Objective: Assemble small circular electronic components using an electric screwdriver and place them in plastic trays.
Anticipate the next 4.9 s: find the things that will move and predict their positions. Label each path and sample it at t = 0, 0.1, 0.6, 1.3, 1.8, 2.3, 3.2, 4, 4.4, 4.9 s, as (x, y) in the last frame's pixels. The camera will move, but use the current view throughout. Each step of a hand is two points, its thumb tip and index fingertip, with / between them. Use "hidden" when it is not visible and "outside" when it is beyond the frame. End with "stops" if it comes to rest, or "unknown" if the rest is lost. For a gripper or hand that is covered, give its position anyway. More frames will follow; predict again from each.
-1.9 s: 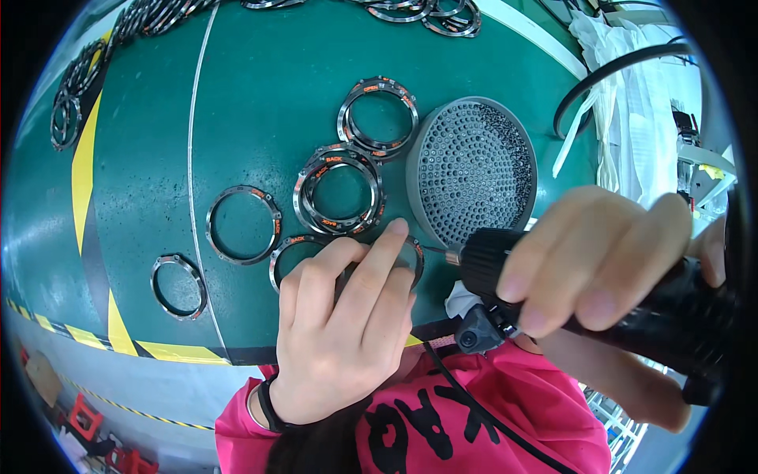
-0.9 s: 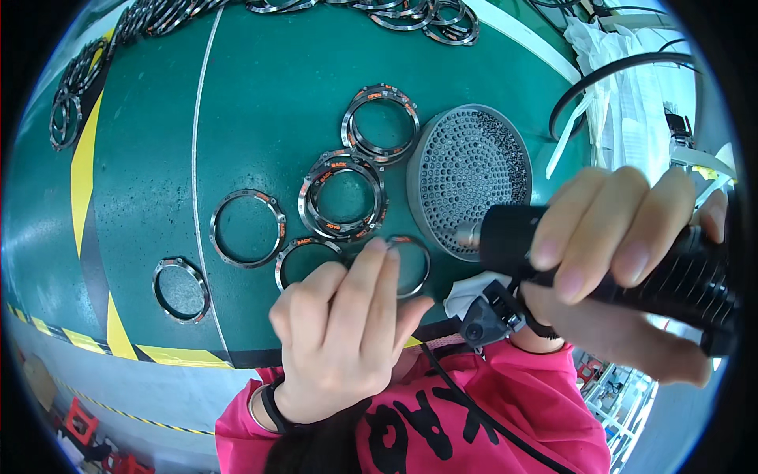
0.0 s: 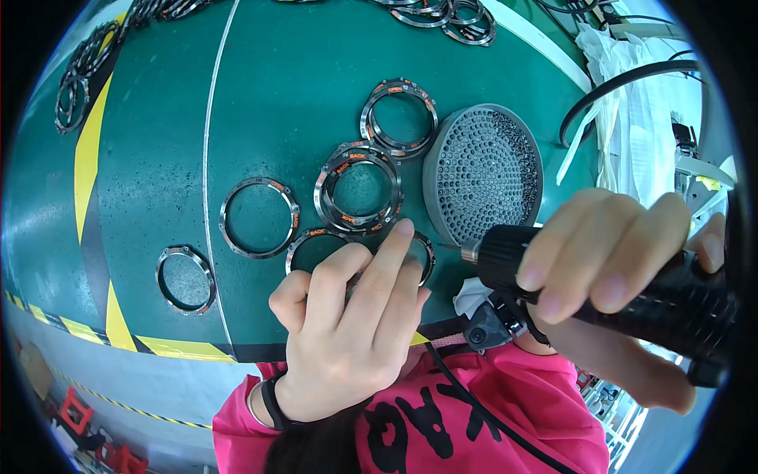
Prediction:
black electric screwdriver: (610, 288) (605, 285) (594, 312) (607, 242) (610, 251) (597, 282) (626, 225) (600, 295) (600, 296) (588, 294)
black metal bezel ring: (400, 261) (400, 261) (397, 261) (397, 257) (398, 252) (401, 252) (364, 189) (354, 171) stops
black metal bezel ring: (320, 260) (320, 260) (320, 260) (320, 260) (320, 260) (320, 260) hidden (400, 246) (410, 247) (405, 244)
left hand: (406, 295)/(404, 274) (406, 295)/(405, 274) (406, 297)/(397, 275) (398, 297)/(396, 284) (402, 286)/(397, 280) (405, 289)/(395, 283) (383, 241)/(368, 218) (412, 277)/(400, 270) (403, 285)/(392, 252) (401, 282)/(390, 255)
right hand: (651, 430)/(722, 235) (638, 448)/(719, 263) (632, 459)/(716, 287) (637, 438)/(718, 183) (647, 310)/(612, 231) (536, 311)/(504, 314) (686, 377)/(711, 176) (642, 429)/(710, 199) (651, 416)/(701, 220) (649, 418)/(688, 234)

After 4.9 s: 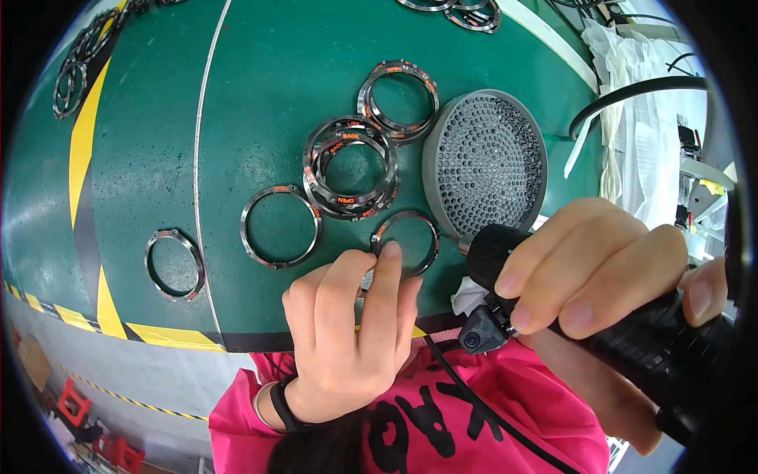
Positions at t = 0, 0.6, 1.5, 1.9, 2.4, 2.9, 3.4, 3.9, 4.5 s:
black electric screwdriver: (604, 312) (630, 245) (607, 307) (602, 319) (634, 239) (628, 243) (620, 286) (616, 303) (622, 244)
black metal bezel ring: (405, 243) (395, 257) (401, 252) (400, 254) (402, 265) (402, 246) (410, 252) (411, 251) (403, 247)
left hand: (398, 284)/(388, 255) (415, 287)/(404, 272) (400, 288)/(406, 252) (397, 289)/(399, 250) (415, 292)/(386, 274) (407, 288)/(387, 248) (407, 293)/(403, 262) (404, 295)/(405, 263) (399, 295)/(399, 275)
right hand: (650, 446)/(717, 255) (664, 420)/(729, 238) outside/(723, 243) unknown

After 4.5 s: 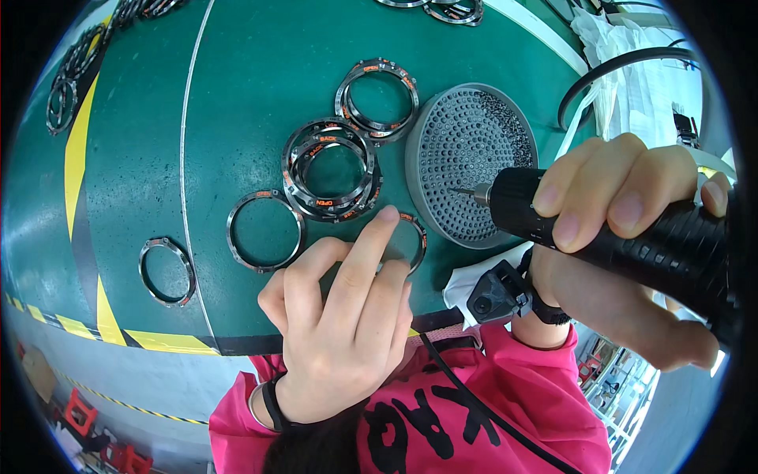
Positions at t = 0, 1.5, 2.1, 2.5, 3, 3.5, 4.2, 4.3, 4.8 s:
black electric screwdriver: (610, 231) (625, 228) (634, 246) (621, 231) (632, 271) (599, 296) (607, 287) (606, 289) (631, 263)
black metal bezel ring: (392, 244) (365, 173) stops
black metal bezel ring: hidden (349, 303) (391, 265) (404, 249) stops
left hand: (391, 293)/(388, 272) (352, 273)/(319, 195) (405, 304)/(401, 271) (403, 292)/(406, 264) (399, 290)/(399, 283) (398, 292)/(394, 284) (400, 290)/(397, 282) (400, 290)/(397, 282) (394, 294)/(406, 284)
right hand: (654, 442)/(726, 201) (671, 404)/(714, 177) (665, 419)/(725, 213) unknown

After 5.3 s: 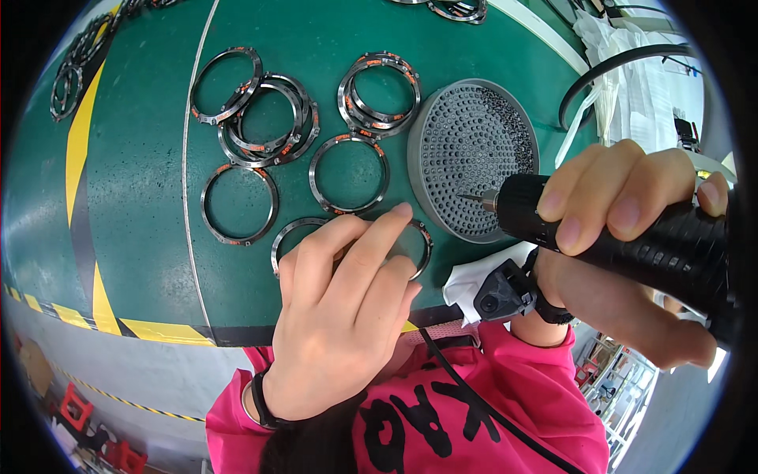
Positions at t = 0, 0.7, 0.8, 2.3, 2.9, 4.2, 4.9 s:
black electric screwdriver: (616, 233) (599, 286) (599, 290) (627, 210) (612, 270) (624, 268) (623, 215)
left hand: (402, 291)/(396, 274) (398, 293)/(399, 254) (398, 292)/(399, 252) (399, 280)/(406, 246) (402, 283)/(413, 239) (387, 293)/(383, 251) (375, 283)/(385, 257)
right hand: (602, 382)/(601, 223) (431, 275)/(427, 257) (433, 278)/(429, 263) (671, 383)/(707, 171) (640, 418)/(709, 223) unknown

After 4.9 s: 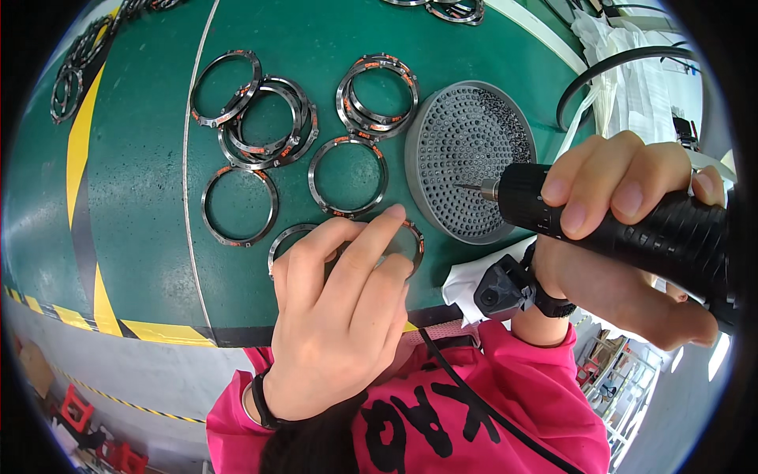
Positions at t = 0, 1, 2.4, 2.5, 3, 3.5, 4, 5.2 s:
black electric screwdriver: (616, 223) (601, 269) (632, 226) (618, 229) (613, 248) (609, 218) (616, 231) (630, 131)
black metal bezel ring: (303, 256) (303, 256) (444, 222) (443, 224) (446, 213) (448, 213) (419, 206) (419, 206)
black metal bezel ring: (391, 249) (409, 233) (387, 156) stops
left hand: (379, 286)/(389, 262) (405, 275)/(406, 260) (451, 247)/(425, 244) (451, 249)/(427, 244) (452, 244)/(430, 238) (451, 246)/(431, 238) (452, 252)/(445, 225) (436, 221)/(455, 218)
right hand: (667, 419)/(716, 181) (683, 376)/(705, 188) (669, 364)/(699, 211) (634, 369)/(659, 255) (531, 273)/(525, 265) (622, 286)/(604, 222) (690, 326)/(688, 183) (696, 140)/(657, 70)

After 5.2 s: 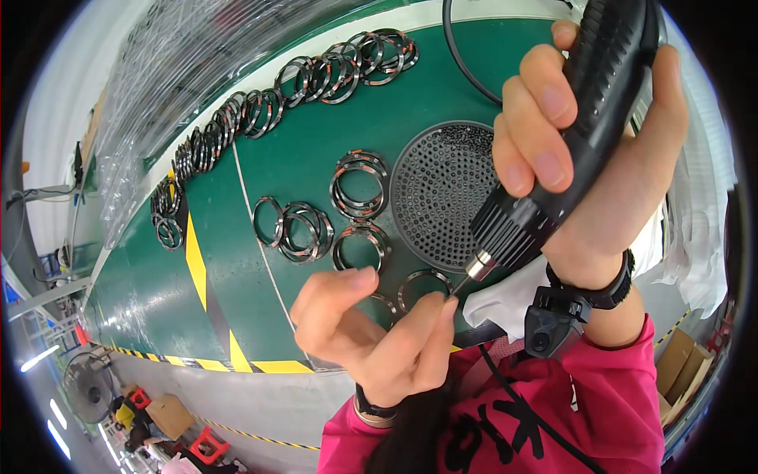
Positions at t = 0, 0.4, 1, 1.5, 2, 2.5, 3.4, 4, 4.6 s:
black electric screwdriver: (574, 136) (589, 134) (590, 133) (595, 171) (556, 203) (551, 308) (543, 290) (539, 265) (471, 345)
black metal bezel ring: (425, 295) (425, 295) (425, 295) (425, 295) (436, 281) (424, 294) (410, 298) (405, 302) (402, 302)
left hand: (441, 297)/(440, 299) (435, 287)/(443, 279) (442, 308)/(425, 311) (443, 322)/(409, 339) (459, 307)/(437, 293) (453, 317)/(431, 310) (450, 326)/(417, 310) (424, 329)/(406, 319) (425, 329)/(409, 318)
right hand: (668, 60)/(556, 25) (663, 54)/(573, 26) (675, 61)/(583, 18) unknown

